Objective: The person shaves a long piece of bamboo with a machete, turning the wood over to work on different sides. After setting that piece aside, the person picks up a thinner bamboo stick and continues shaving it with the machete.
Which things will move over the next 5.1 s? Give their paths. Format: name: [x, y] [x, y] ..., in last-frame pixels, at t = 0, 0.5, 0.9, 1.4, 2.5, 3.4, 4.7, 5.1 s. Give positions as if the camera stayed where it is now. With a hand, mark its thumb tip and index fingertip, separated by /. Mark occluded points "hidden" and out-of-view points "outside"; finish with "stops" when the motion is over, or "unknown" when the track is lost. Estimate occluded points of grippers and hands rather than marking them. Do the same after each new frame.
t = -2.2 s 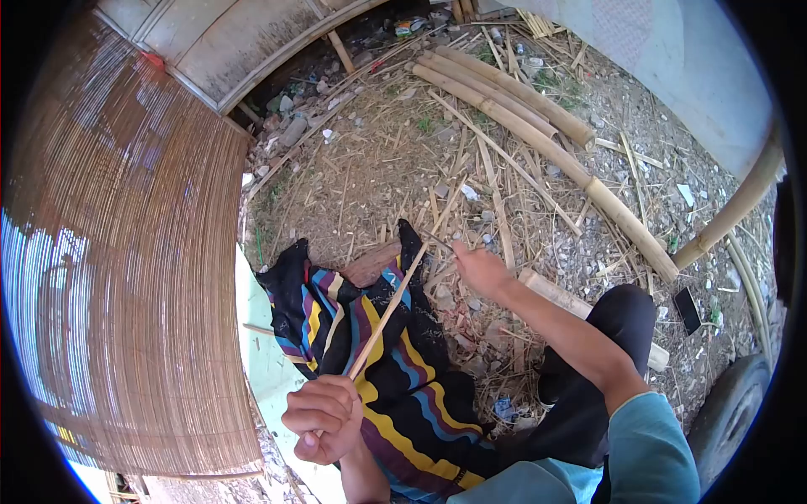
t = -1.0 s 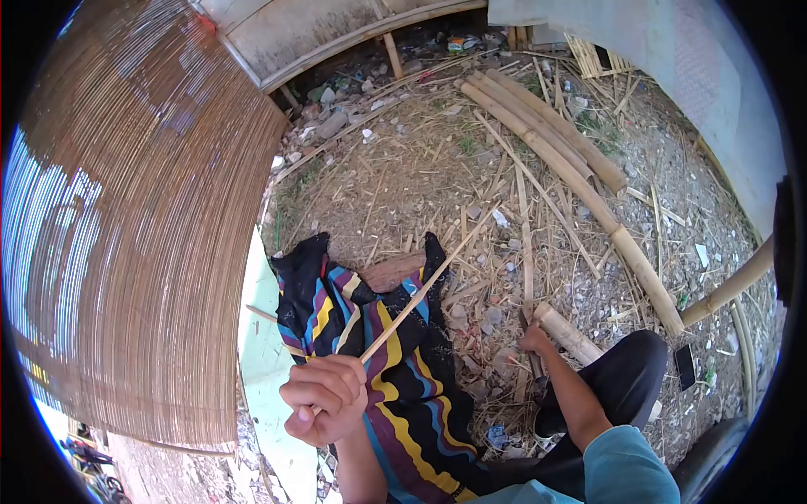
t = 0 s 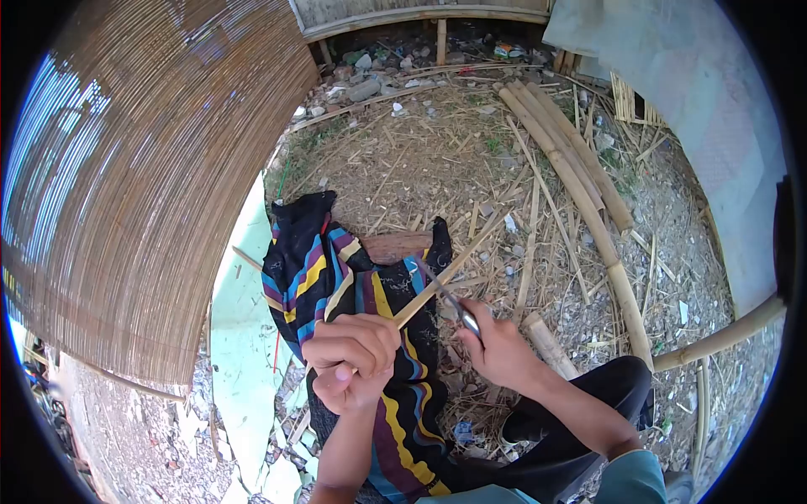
long split bamboo strip: [436, 285] [436, 289] [446, 290] [438, 267] [418, 251] [426, 248] [459, 234] [462, 231]
machete with metal handle: [454, 304] [452, 316] [511, 285] [514, 326] [474, 242] [471, 257] [553, 266] [532, 262]
left hand: [341, 367]/[364, 373] [356, 373]/[379, 379] [361, 384]/[382, 387] [299, 330]/[329, 347] [255, 311]/[282, 336] [275, 311]/[298, 338] [312, 330]/[331, 339] [315, 312]/[324, 333]
right hand: [462, 329]/[464, 300] [460, 340]/[458, 306] [503, 284]/[511, 279] [511, 326]/[521, 320] [474, 253]/[485, 251] [468, 263]/[480, 263] [554, 266]/[559, 274] [531, 260]/[535, 268]

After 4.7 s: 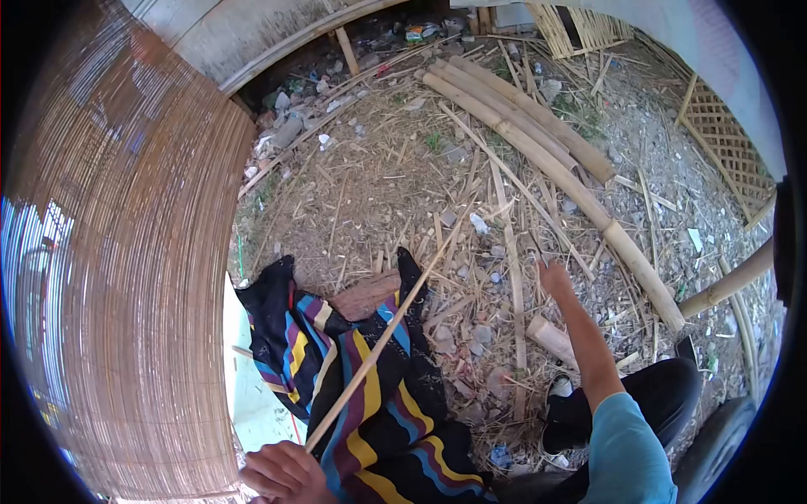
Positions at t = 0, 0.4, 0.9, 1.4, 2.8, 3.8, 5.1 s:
long split bamboo strip: [390, 330] [391, 328] [435, 422] [433, 429] [487, 403] [412, 355] [428, 351]
machete with metal handle: [541, 258] [514, 272] [473, 335] [451, 420] [560, 141] [496, 318] [450, 419]
left hand: [257, 503]/[283, 497] [254, 487]/[278, 489] outside outside/[389, 496] [465, 430]/[476, 456] [406, 398]/[427, 392] [419, 414]/[440, 419]
right hand: [541, 259]/[551, 263] [511, 274]/[519, 276] [452, 313]/[451, 325] [418, 447]/[433, 429] [551, 139]/[569, 132] [504, 322]/[504, 332] [446, 439]/[470, 405]

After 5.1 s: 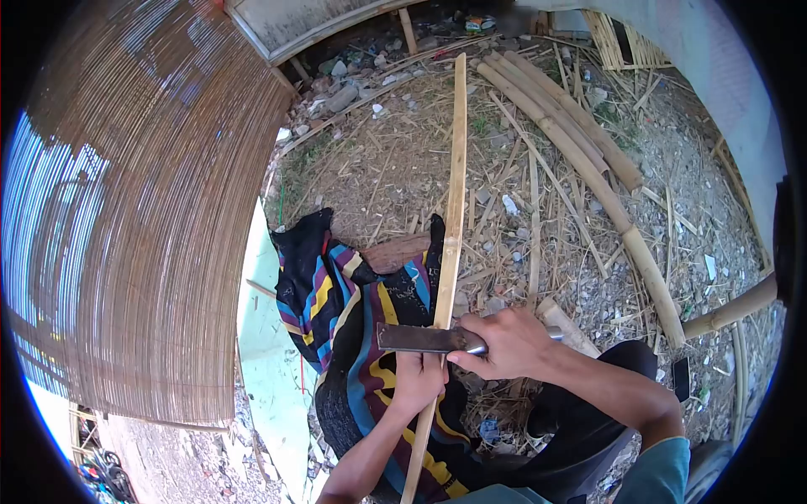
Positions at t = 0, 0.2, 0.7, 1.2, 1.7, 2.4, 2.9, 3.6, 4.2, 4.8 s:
long split bamboo strip: [448, 280] [448, 273] [482, 278] [459, 270] [455, 280] [450, 295] [456, 303] [487, 293] [473, 305] [468, 304]
machete with metal handle: [456, 340] [461, 340] [546, 201] [485, 303] [476, 324] [466, 335] [507, 221] [540, 190] [505, 244] [493, 270]
left hand: [430, 336]/[447, 346] [434, 339]/[447, 345] [450, 342]/[458, 370] [458, 336]/[464, 346] [455, 336]/[460, 350] [458, 339]/[460, 350] [463, 333]/[467, 344] [474, 347]/[474, 351] [452, 323]/[469, 349] [457, 328]/[477, 335]
right hand: [451, 355]/[475, 334] [454, 355]/[479, 328] [541, 207]/[551, 214] [479, 321]/[504, 293] [470, 343]/[502, 307] [459, 351]/[493, 320] [493, 230]/[522, 221] [539, 192]/[552, 197] [504, 253]/[520, 252] [465, 296]/[475, 296]

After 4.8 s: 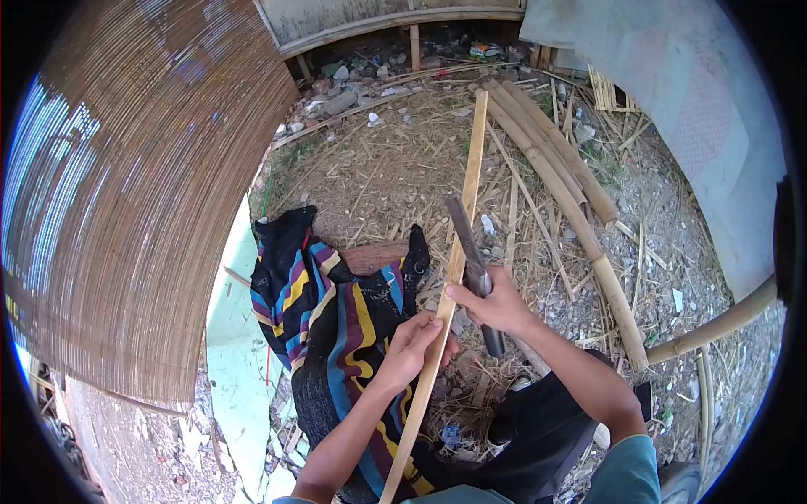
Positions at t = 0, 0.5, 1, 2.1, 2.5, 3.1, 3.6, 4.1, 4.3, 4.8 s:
long split bamboo strip: [449, 296] [421, 294] [441, 306] [431, 312] [432, 303] [443, 340] [428, 316] [419, 314] [423, 314] [425, 318]
machete with metal handle: [474, 267] [446, 314] [497, 228] [550, 227] [446, 323] [503, 190] [519, 206] [501, 226] [473, 266] [451, 297]
left hand: [438, 316]/[454, 327] [412, 311]/[423, 333] [428, 318]/[440, 342] [414, 315]/[430, 338] [434, 328]/[446, 338] [439, 361]/[430, 359] [431, 344]/[438, 349] [435, 334]/[427, 327] [438, 335]/[430, 323] [439, 337]/[433, 321]
right hand: [448, 286]/[455, 291] [436, 327]/[459, 311] [494, 234]/[504, 244] [544, 195]/[542, 223] [439, 336]/[461, 315] [491, 194]/[517, 208] [518, 208]/[532, 220] [500, 229]/[508, 245] [471, 269]/[489, 275] [447, 310]/[475, 304]

